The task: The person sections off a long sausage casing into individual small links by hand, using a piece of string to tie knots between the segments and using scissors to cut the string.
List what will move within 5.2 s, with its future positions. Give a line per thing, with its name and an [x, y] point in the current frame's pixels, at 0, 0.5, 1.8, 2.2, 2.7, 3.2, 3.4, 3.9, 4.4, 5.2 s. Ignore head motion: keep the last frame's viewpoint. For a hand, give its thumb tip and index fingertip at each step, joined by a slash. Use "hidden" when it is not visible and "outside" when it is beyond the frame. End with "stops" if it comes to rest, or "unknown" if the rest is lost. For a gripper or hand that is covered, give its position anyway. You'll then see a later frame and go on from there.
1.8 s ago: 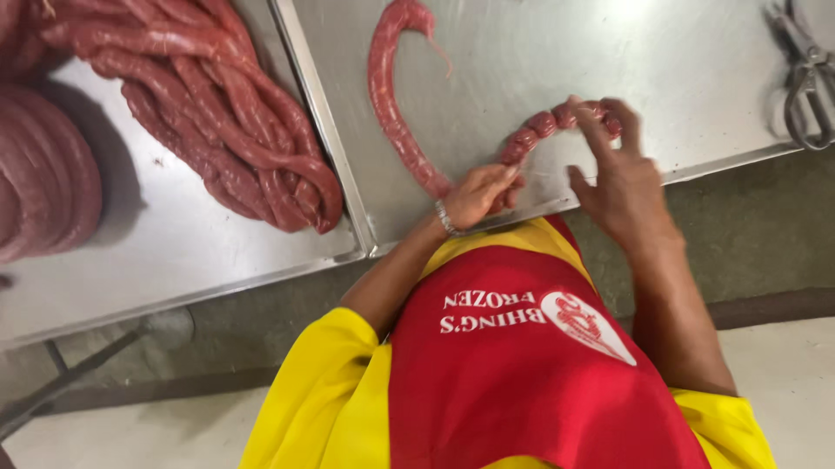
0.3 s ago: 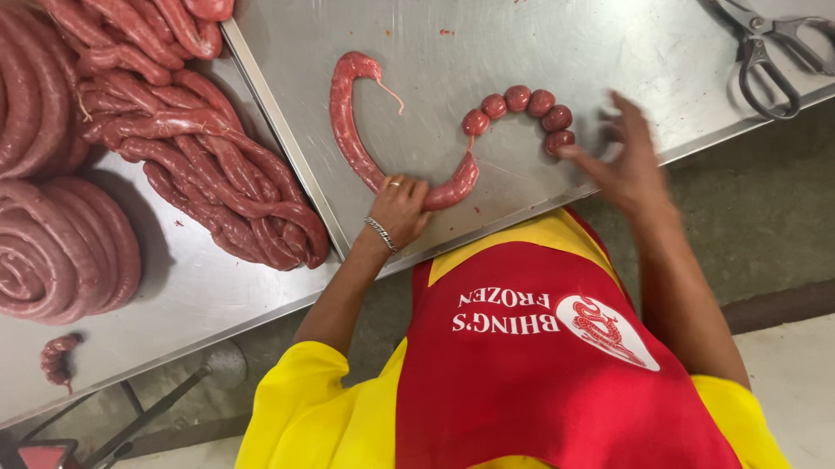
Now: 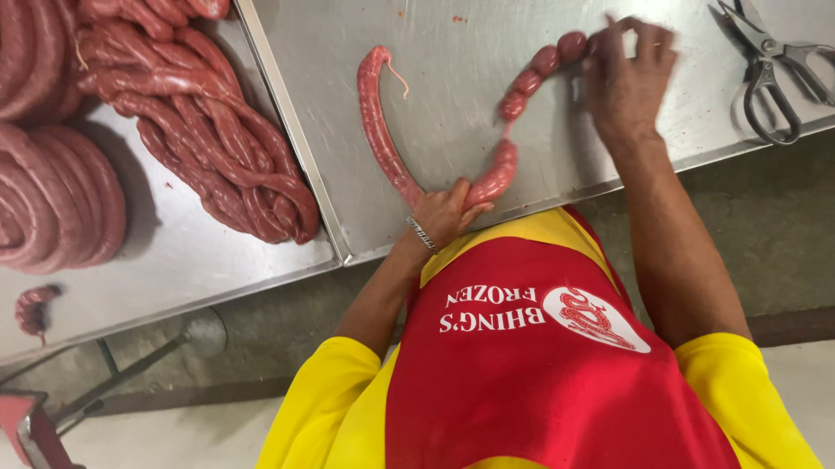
long sausage tied into links: [509, 124] [535, 130] [536, 116] [549, 100] [534, 98] [536, 75] [518, 97] [520, 101] [529, 92] [526, 97]
thin white string: hidden hidden [654, 129] [760, 206] [750, 203] [594, 166] [523, 149] [625, 245] [686, 169] [723, 165]
left hand: [489, 211]/[463, 196] [454, 225]/[431, 169] [524, 166]/[511, 152] [514, 128]/[533, 146] [508, 129]/[518, 140] [501, 136]/[507, 134] [498, 132]/[504, 156] [494, 134]/[501, 146] [493, 143]/[502, 152] [493, 140]/[500, 160]
right hand: [600, 72]/[606, 29] [554, 198]/[569, 168] [805, 92]/[793, 91] [805, 247]/[802, 259] outside [532, 127]/[500, 103] [552, 182]/[529, 149] [734, 259]/[732, 261] [793, 143]/[779, 137] [741, 188]/[724, 194]

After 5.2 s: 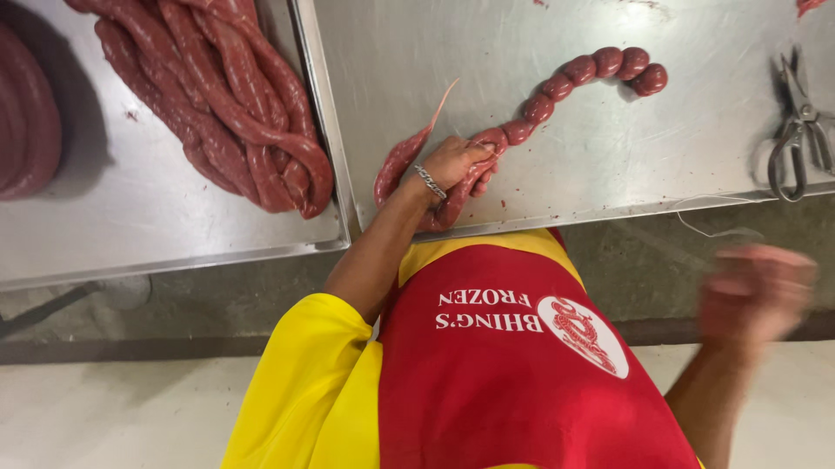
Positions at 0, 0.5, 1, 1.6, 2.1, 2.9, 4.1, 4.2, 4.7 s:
long sausage tied into links: [535, 111] [536, 111] [532, 105] [541, 106] [542, 90] [521, 106] [531, 92] [526, 90] [514, 75]
thin white string: [698, 231] [703, 255] [617, 233] [525, 209] [575, 220] [677, 242] [479, 164] [510, 179] [638, 270]
left hand: [489, 146]/[490, 169] [459, 133]/[482, 144] [472, 156]/[475, 161] [470, 146]/[474, 163] [474, 179]/[481, 161] [464, 149]/[471, 172] [461, 150]/[466, 171] [458, 148]/[466, 171] [434, 140]/[443, 153]
right hand: [708, 256]/[691, 257] [650, 278]/[646, 282] [482, 187]/[467, 152] [636, 322]/[630, 314] [719, 193]/[734, 178] [693, 268]/[702, 242] [511, 202]/[485, 164] [564, 210]/[549, 180] [659, 298]/[655, 287]

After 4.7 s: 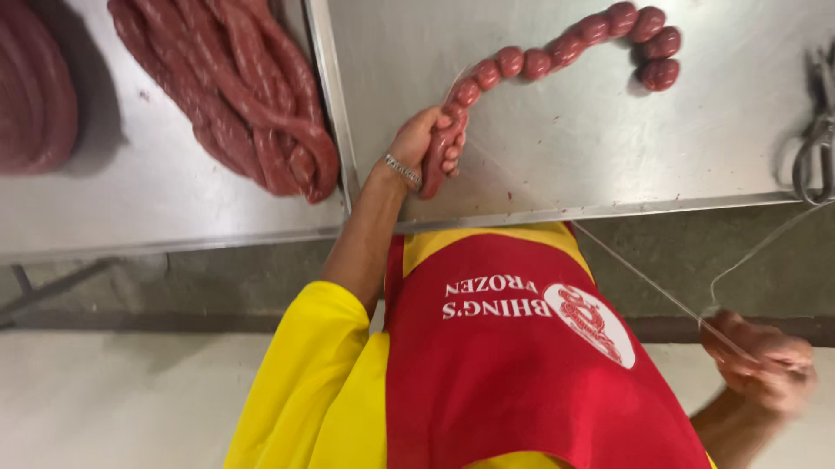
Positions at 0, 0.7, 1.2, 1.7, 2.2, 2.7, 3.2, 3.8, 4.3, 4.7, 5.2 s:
long sausage tied into links: [536, 64] [558, 67] [569, 54] [574, 86] [576, 87] [582, 83] [541, 72] [592, 77] [601, 77] [601, 63] [592, 73]
thin white string: [646, 276] hidden hidden [493, 173] [508, 171] [639, 261] [732, 205] [538, 177] [609, 244] [515, 158] [492, 159]
left hand: [448, 127]/[456, 141] [473, 157]/[452, 154] [471, 139]/[474, 143] [476, 139]/[480, 163] [465, 150]/[470, 167] [469, 145]/[475, 160] [483, 149]/[488, 165] [479, 136]/[483, 148] [483, 140]/[489, 154] [506, 165]/[506, 178] [482, 123]/[504, 137]
right hand: [665, 306]/[662, 294] [671, 187]/[699, 157] [692, 101]/[744, 42] [519, 209]/[495, 166] [693, 284]/[686, 278] [691, 293]/[679, 288] [548, 99]/[567, 76] [715, 267]/[701, 266] [716, 314]/[705, 311] [632, 100]/[656, 73] [547, 225]/[510, 191]

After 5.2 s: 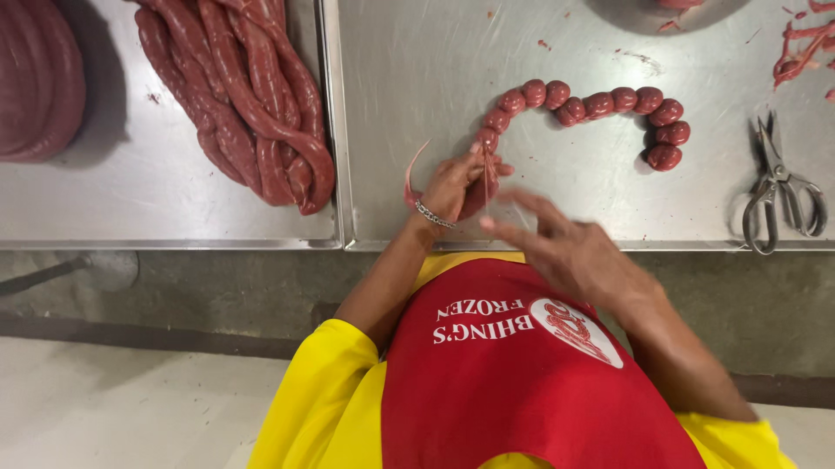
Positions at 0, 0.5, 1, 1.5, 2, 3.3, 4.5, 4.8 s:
long sausage tied into links: [570, 112] [566, 100] [586, 115] [604, 115] [596, 117] [593, 122] [604, 237] [609, 232]
short sausage piece: hidden hidden hidden hidden hidden [441, 225] [424, 238] [422, 240]
thin white string: [487, 182] [662, 278] [601, 296] [548, 206] [534, 232] [493, 232] hidden hidden
metal scissors: [779, 181] [779, 181] [779, 181] [779, 181] [757, 202] [786, 179] [762, 186] [762, 186]
left hand: [474, 154]/[495, 167] [490, 162]/[498, 174] [477, 157]/[481, 171] [491, 174]/[495, 168] [500, 206]/[507, 206] [432, 200]/[443, 203] [484, 217]/[487, 213] [483, 216]/[486, 214]
right hand: [537, 243]/[505, 210] [731, 322]/[715, 309] [674, 341]/[677, 360] [810, 244]/outside [736, 253]/[737, 223] [764, 219]/[785, 217] [578, 234]/[594, 186] [604, 247]/[603, 204]

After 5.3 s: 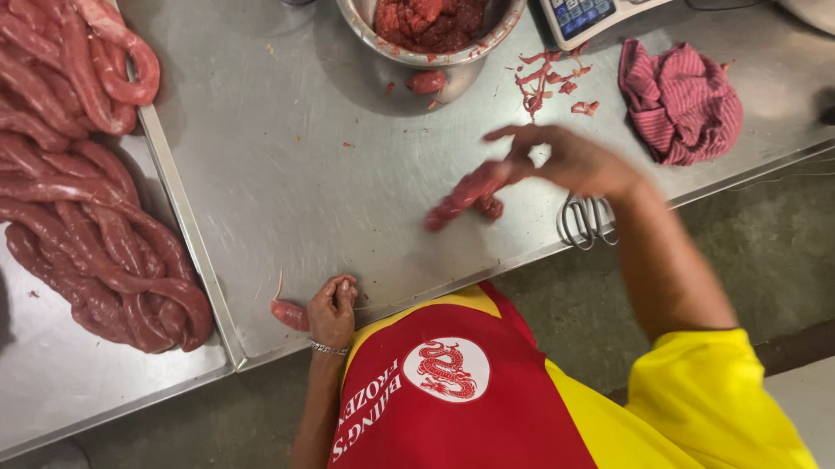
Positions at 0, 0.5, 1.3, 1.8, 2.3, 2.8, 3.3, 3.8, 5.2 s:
short sausage piece: [296, 317] [302, 313] [280, 294] [325, 286] [306, 268] [342, 282] [342, 275] [343, 254] [336, 257]
thin white string: hidden hidden [446, 263] [428, 273] [343, 272] [362, 265] [421, 277] [456, 291] [413, 300]
left hand: [346, 283]/[353, 281] [348, 279]/[358, 279] [317, 278]/[327, 282] [330, 252]/[338, 259] [359, 264]/[370, 251] [347, 264]/[353, 258] [349, 247]/[357, 254] [356, 259]/[344, 254] [345, 235]/[349, 251]
right hand: [505, 176]/[495, 163] [681, 52]/outside [484, 227]/[468, 228] [456, 281]/[470, 295] [335, 294]/[336, 276] [361, 248]/[369, 255] [472, 286]/[476, 298] [545, 308]/[538, 301] [466, 336]/[464, 332]

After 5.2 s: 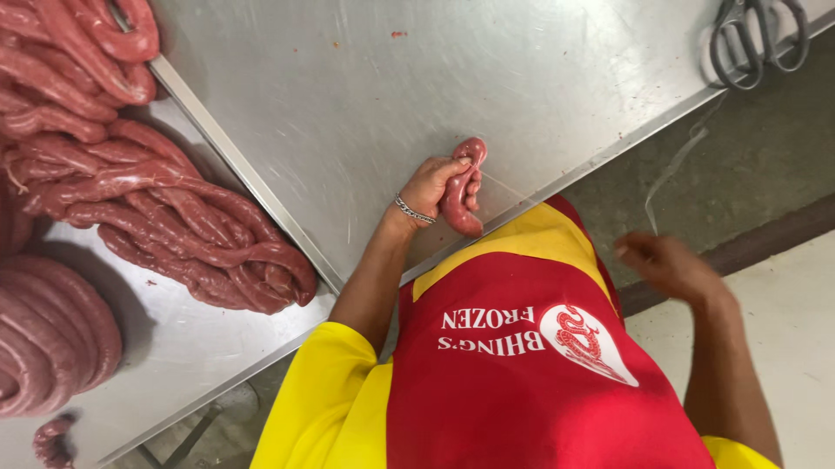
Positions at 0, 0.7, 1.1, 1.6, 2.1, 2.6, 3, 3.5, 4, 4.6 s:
short sausage piece: [459, 186] [472, 170] [476, 156] [471, 171] [469, 163] [471, 147] [473, 154] [474, 144] [469, 140] [478, 146]
thin white string: [555, 212] [573, 187] [587, 194] [607, 204] [590, 211] [612, 199] [639, 185] [676, 185] [627, 194] [562, 205]
left hand: [465, 157]/[473, 176] [469, 155]/[487, 153] [473, 164]/[479, 166] [473, 156]/[484, 180] [448, 159]/[479, 157] [478, 159]/[484, 172] [473, 158]/[486, 174] [448, 161]/[475, 161] [467, 166]/[476, 177] [477, 167]/[488, 177]
right hand: [635, 248]/[628, 241] [591, 162]/[571, 130] [485, 183]/[430, 158] [668, 200]/[663, 201] [632, 231]/[637, 241] [490, 207]/[449, 184] [650, 205]/[636, 196] [630, 228]/[632, 237] [481, 180]/[442, 159] [629, 224]/[627, 218]

